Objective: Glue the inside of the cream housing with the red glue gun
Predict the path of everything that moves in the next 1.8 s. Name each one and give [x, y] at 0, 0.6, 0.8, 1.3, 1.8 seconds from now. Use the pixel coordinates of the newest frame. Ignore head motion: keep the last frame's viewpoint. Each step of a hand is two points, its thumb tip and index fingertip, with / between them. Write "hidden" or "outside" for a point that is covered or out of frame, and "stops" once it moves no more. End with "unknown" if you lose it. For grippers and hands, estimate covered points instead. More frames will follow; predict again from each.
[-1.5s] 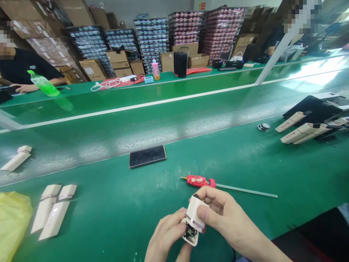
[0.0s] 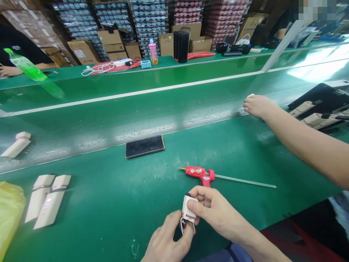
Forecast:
left hand: [185, 227]/[191, 223] [188, 227]/[189, 222] [188, 225]/[190, 221] [184, 223]/[193, 223] [190, 226]/[186, 211]

